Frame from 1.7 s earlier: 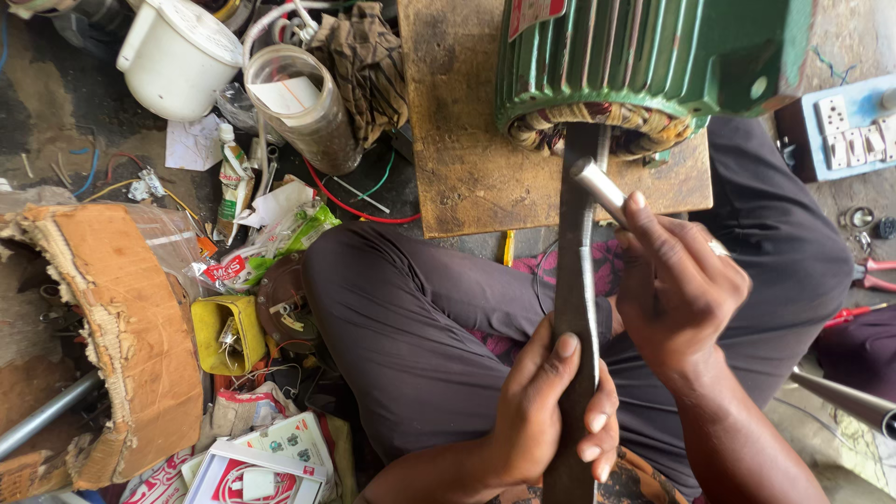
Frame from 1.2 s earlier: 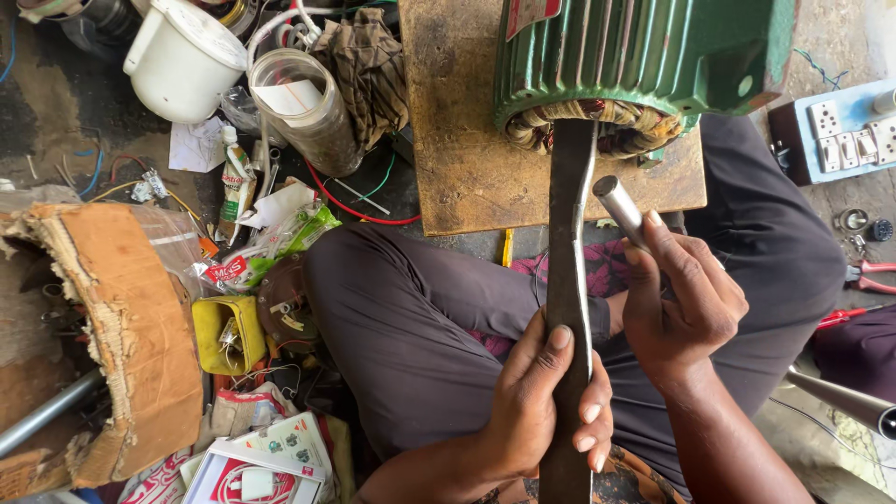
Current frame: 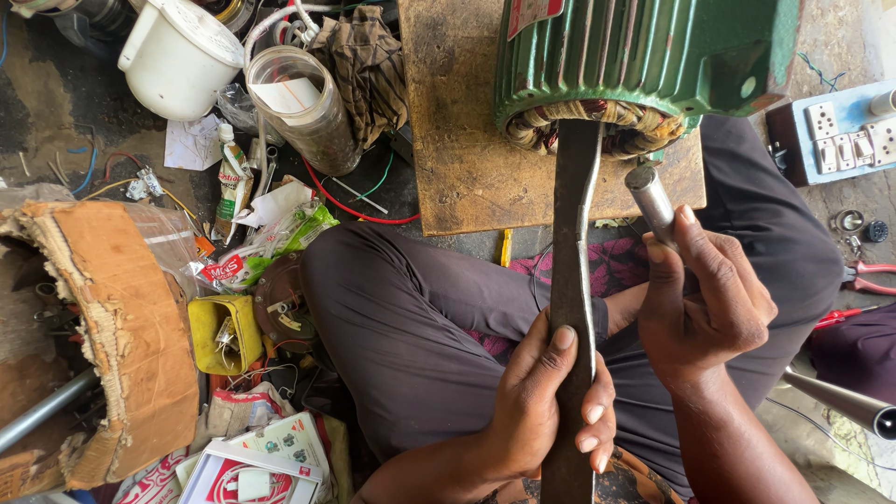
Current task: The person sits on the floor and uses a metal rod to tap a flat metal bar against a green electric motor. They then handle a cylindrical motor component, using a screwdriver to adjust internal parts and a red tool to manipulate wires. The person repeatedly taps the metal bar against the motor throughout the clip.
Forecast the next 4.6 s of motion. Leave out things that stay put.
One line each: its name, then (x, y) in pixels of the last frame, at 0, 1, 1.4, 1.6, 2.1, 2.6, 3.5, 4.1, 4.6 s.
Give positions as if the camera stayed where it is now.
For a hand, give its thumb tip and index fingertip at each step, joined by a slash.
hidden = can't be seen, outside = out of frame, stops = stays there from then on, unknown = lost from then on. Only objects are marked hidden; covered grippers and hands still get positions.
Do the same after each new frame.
flat metal bar: (571, 311) (571, 311) (572, 311) (573, 312) (573, 312) (575, 313) (571, 312) (523, 316) (540, 314)
short steel rod: (669, 231) (680, 235) (682, 235) (683, 235) (687, 236) (696, 239) (629, 221) (583, 202) (591, 200)
left hand: (560, 326)/(594, 320) (560, 326)/(597, 318) (563, 328)/(598, 319) (562, 329)/(600, 326) (562, 329)/(594, 327) (563, 328)/(597, 325) (561, 330)/(602, 320) (517, 328)/(530, 343) (527, 325)/(552, 338)
right hand: (660, 234)/(681, 216) (670, 233)/(694, 219) (669, 233)/(696, 220) (672, 232)/(699, 219) (674, 233)/(701, 221) (682, 234)/(709, 220) (625, 232)/(637, 205) (614, 266)/(589, 196) (621, 243)/(612, 187)

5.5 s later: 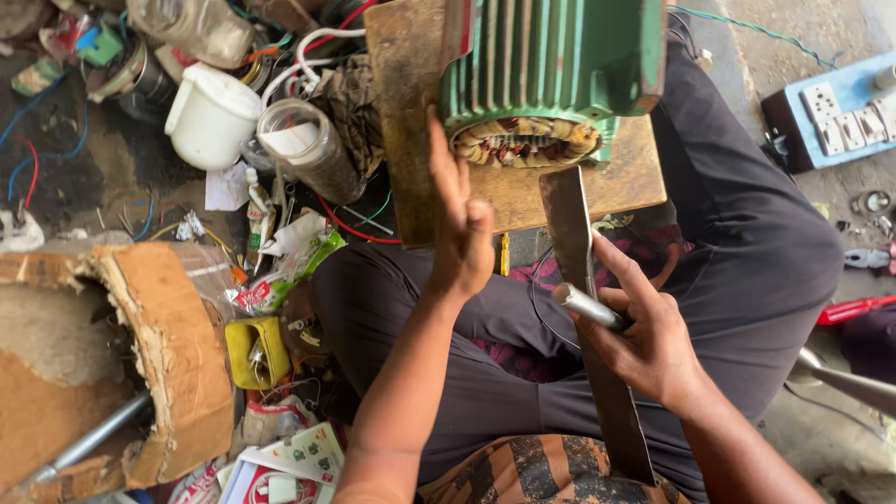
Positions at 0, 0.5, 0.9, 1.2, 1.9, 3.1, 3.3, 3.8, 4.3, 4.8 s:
flat metal bar: (595, 329) (611, 308) (619, 308) (627, 309) stops
short steel rod: (605, 315) (599, 273) (597, 246) (610, 241) (601, 235) (608, 221) (607, 221) (606, 217) stops
green electric motor: (539, 70) (515, 92) (536, 134) stops
left hand: (478, 209)/(428, 122) (507, 236)/(437, 170) (588, 321)/(625, 306) (596, 308)/(665, 340) (598, 300)/(669, 342) (606, 305)/(672, 345) (605, 302)/(671, 345) (605, 301)/(668, 344) (605, 302)/(669, 344) (599, 302)/(659, 345)
right hand: (584, 314)/(604, 234) (593, 288)/(590, 198) (582, 266)/(581, 178) (584, 269)/(585, 180) (584, 263)/(578, 178) (620, 237)/(605, 204) (617, 233)/(605, 204) (618, 231)/(610, 204) (617, 231)/(611, 204) (617, 221)/(620, 190)

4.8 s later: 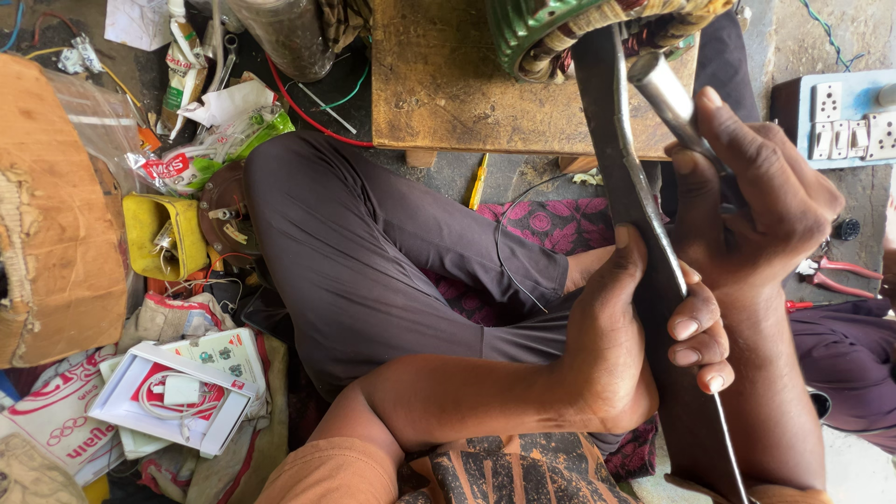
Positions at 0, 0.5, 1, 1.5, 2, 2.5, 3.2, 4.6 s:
flat metal bar: (651, 249) (649, 247) (645, 245) (649, 247) (650, 239) (617, 274) (605, 388) (605, 388)
short steel rod: (686, 126) (692, 127) (657, 140) (703, 135) (728, 115) (665, 264) (547, 191) (547, 191)
black cylindrical motor component: (881, 297) (881, 297) (881, 297) (881, 297) (881, 297) (881, 297) (881, 297) (556, 359)
left hand: (616, 238)/(673, 297) (614, 238)/(674, 296) (611, 234)/(672, 289) (613, 232)/(674, 286) (614, 215)/(676, 274) (610, 314)/(624, 321) (547, 328)/(553, 330) (599, 390)/(614, 352)
right hand: (687, 138)/(717, 92) (694, 149)/(718, 110) (666, 158)/(675, 120) (701, 140)/(715, 98) (718, 138)/(742, 95) (600, 286)/(635, 234) outside outside/(645, 470)

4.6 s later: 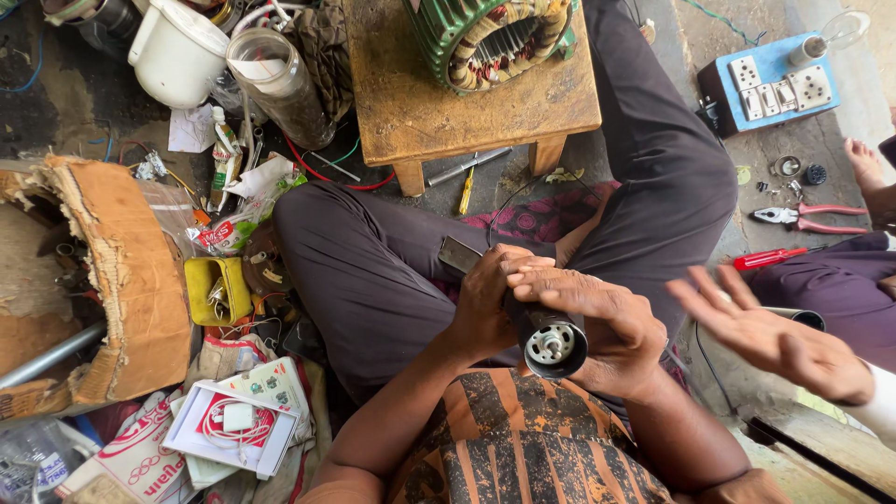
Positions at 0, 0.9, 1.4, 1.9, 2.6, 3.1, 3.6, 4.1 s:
black cylindrical motor component: (543, 325) (435, 250) (460, 256) (425, 252) (398, 275) (393, 268) (376, 253) (385, 240)
left hand: (549, 304)/(543, 262) (428, 280)/(478, 252) (429, 258)/(488, 255) (412, 275)/(465, 255) (398, 341)/(449, 276) (384, 346)/(443, 248) (351, 287)/(409, 241) (350, 255)/(404, 230)
right hand: (533, 369)/(545, 298) (496, 328)/(518, 267) (481, 321)/(510, 265) (487, 270)/(451, 257) (491, 321)/(492, 280) (471, 345)/(496, 290) (475, 331)/(487, 314) (469, 317)/(465, 301)

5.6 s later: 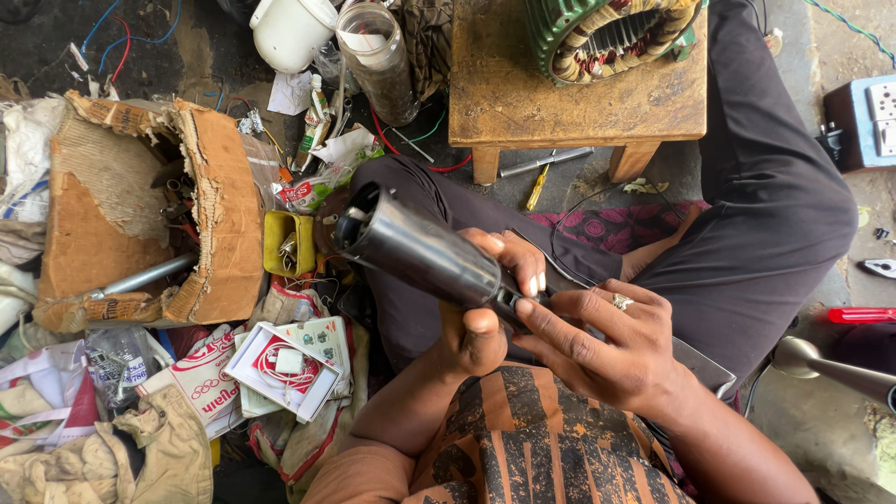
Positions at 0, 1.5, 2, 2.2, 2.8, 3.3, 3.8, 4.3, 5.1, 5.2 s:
black cylindrical motor component: (437, 258) (433, 242) (476, 254) (471, 258) (525, 270) (556, 225) (560, 227) (546, 249) (543, 260) (543, 260)
left hand: (477, 324)/(502, 240) (441, 299)/(485, 235) (474, 265)/(431, 198) (466, 259)/(422, 221) (509, 285)/(512, 252) (567, 228)/(568, 213) (576, 230)/(566, 224) (567, 244)/(564, 229) (568, 239)/(550, 239) (568, 240)/(549, 240)
right hand: (511, 343)/(523, 303) (525, 329)/(527, 314) (574, 278)/(572, 291) (562, 280)/(564, 269) (590, 251)/(588, 233) (608, 196)/(600, 178) (613, 212)/(609, 186) (608, 229)/(602, 204) (581, 215)/(574, 201) (583, 212)/(577, 204)

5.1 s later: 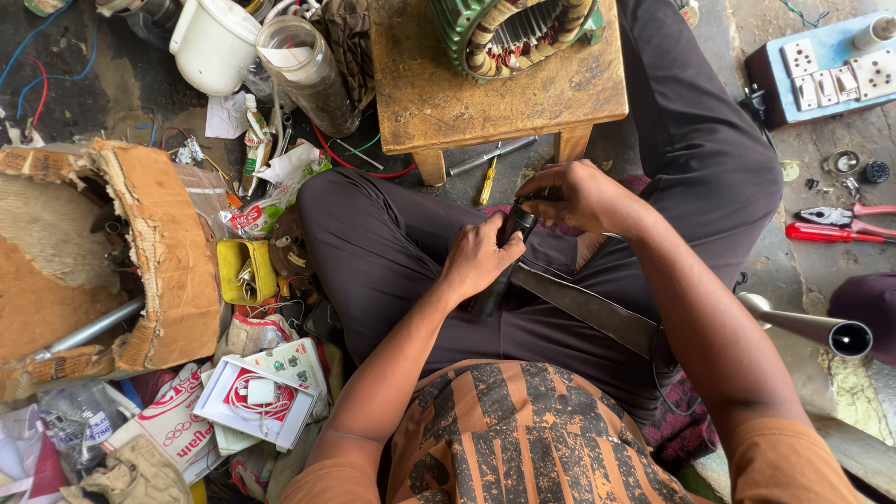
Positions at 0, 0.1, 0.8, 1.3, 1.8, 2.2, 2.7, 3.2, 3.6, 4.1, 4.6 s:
black cylindrical motor component: (498, 260) (499, 259) (496, 274) (486, 280) (465, 268) (460, 255) (459, 257) (455, 255) (448, 255) (449, 262) (442, 263)
yellow screwdriver: (489, 178) (489, 178) (489, 178) (489, 178) (487, 172) (495, 232) (467, 254) (460, 247) (454, 252) (453, 253) (448, 257)
left hand: (520, 236)/(504, 238) (520, 236)/(503, 238) (516, 253)/(498, 260) (499, 265)/(495, 263) (472, 255)/(465, 256) (463, 235)/(459, 237) (462, 236)/(453, 240) (454, 232)/(452, 235) (432, 229)/(451, 224) (425, 233)/(445, 231) (410, 232)/(434, 231)
right hand: (528, 211)/(519, 197) (529, 208)/(524, 200) (528, 221)/(529, 219) (520, 230)/(517, 227) (477, 183)/(486, 173) (510, 241)/(497, 224) (479, 270)/(470, 243) (470, 266)/(463, 237) (470, 276)/(461, 256) (474, 291)/(458, 250) (465, 272)/(454, 245)

